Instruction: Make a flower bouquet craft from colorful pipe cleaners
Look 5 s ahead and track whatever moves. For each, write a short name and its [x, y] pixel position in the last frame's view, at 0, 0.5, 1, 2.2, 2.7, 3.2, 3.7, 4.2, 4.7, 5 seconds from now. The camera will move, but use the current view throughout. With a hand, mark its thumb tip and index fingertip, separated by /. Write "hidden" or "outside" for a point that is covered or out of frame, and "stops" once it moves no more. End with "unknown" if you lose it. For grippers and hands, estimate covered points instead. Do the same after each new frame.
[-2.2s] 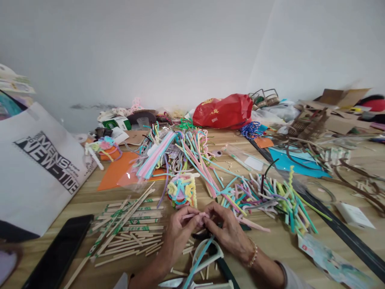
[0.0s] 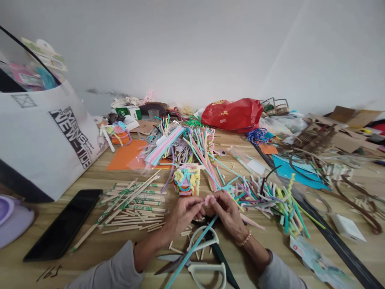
small pink pipe cleaner flower: [208, 201] [208, 201] [209, 198] [189, 180] [187, 184] [191, 177] [190, 178] [191, 181] [193, 176] [193, 176]
left hand: [206, 203]/[209, 207] [209, 204]/[206, 212] [204, 207]/[207, 213] [188, 193]/[178, 164] [188, 191]/[179, 165] [189, 193]/[181, 167] stops
right hand: [211, 199]/[209, 205] [210, 200]/[208, 203] [211, 198]/[210, 203] [197, 181]/[191, 179] [196, 186]/[189, 184] [199, 178]/[193, 177] [198, 180]/[191, 178] [199, 184]/[191, 182] [196, 178]/[191, 177] [196, 178]/[192, 176]

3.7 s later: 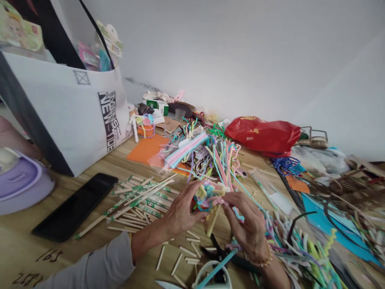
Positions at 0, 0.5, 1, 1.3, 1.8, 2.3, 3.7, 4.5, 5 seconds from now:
small pink pipe cleaner flower: [217, 201] [216, 204] [220, 199] [221, 199] [218, 191] [220, 192] [220, 195] [219, 194] [210, 200]
right hand: [226, 206]/[220, 202] [225, 211]/[218, 205] [224, 203]/[219, 200] [224, 203]/[219, 199] [221, 191]/[219, 193] [223, 193]/[220, 193] [224, 199]/[219, 196] [221, 197]/[218, 196] [216, 201]/[211, 199]

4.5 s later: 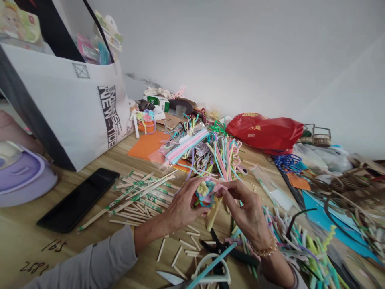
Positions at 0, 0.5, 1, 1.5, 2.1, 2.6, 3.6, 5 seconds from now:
small pink pipe cleaner flower: [219, 189] [210, 195] [210, 195] hidden hidden [216, 198] [213, 198] [205, 195]
left hand: [208, 210]/[208, 179] [208, 210]/[207, 179] [208, 210]/[207, 180] [207, 210]/[207, 179] [209, 207]/[208, 178] [207, 196]/[207, 178] [212, 194]/[209, 177] [204, 205]/[201, 173]
right hand: [221, 192]/[218, 191] [216, 196]/[212, 195] [218, 194]/[211, 194] [217, 197]/[208, 198] [212, 197]/[209, 201] [227, 194]/[224, 193] [219, 192]/[218, 198] [221, 213]/[219, 208]

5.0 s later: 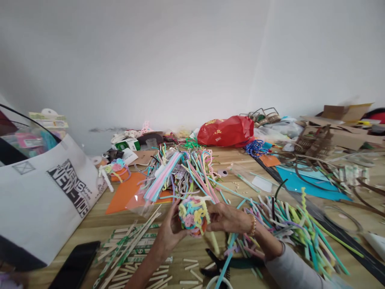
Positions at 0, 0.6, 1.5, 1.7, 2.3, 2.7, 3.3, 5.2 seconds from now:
small pink pipe cleaner flower: [189, 220] [188, 215] hidden hidden hidden [180, 210] [185, 216] [215, 220]
orange basket with pastel pipe cleaner flowers and yellow handle: [194, 215] [196, 214] [197, 220] [195, 219] [188, 227] [188, 220] [191, 216] [210, 227]
left hand: [191, 230]/[181, 199] [178, 222]/[176, 199] [185, 227]/[185, 231] [182, 223]/[181, 225] [174, 210]/[170, 224] [163, 209]/[166, 206] [161, 212]/[167, 213] [199, 252]/[205, 254]
right hand: [205, 231]/[206, 226] [207, 233]/[207, 229] [206, 253]/[205, 251] [219, 249]/[220, 244] [205, 241]/[209, 223] [206, 238]/[199, 226] [201, 205]/[192, 209] [224, 223]/[213, 209]

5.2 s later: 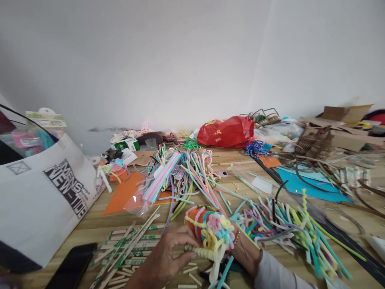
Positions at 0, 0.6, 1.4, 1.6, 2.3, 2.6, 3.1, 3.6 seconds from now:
orange basket with pastel pipe cleaner flowers and yellow handle: [209, 230] [204, 221] [185, 213] [177, 219] [144, 189] [122, 180] [121, 178] [127, 176]
left hand: [199, 256]/[204, 257] [187, 228]/[187, 235] [164, 206]/[166, 213] [167, 210]/[167, 218] [124, 185]/[124, 192] [104, 177]/[102, 181] [105, 175]/[108, 176] [113, 176]/[111, 174]
right hand: [223, 226]/[213, 211] [208, 209]/[201, 206] [199, 206]/[196, 213] [200, 208]/[197, 213] [198, 210]/[197, 216] stops

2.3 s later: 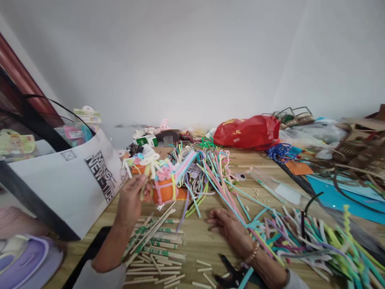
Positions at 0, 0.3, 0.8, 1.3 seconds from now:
orange basket with pastel pipe cleaner flowers and yellow handle: [164, 183] [144, 172] [142, 171] [147, 169]
left hand: [147, 178]/[147, 184] [130, 168]/[128, 171] [129, 166]/[131, 168] [135, 168]/[134, 166]

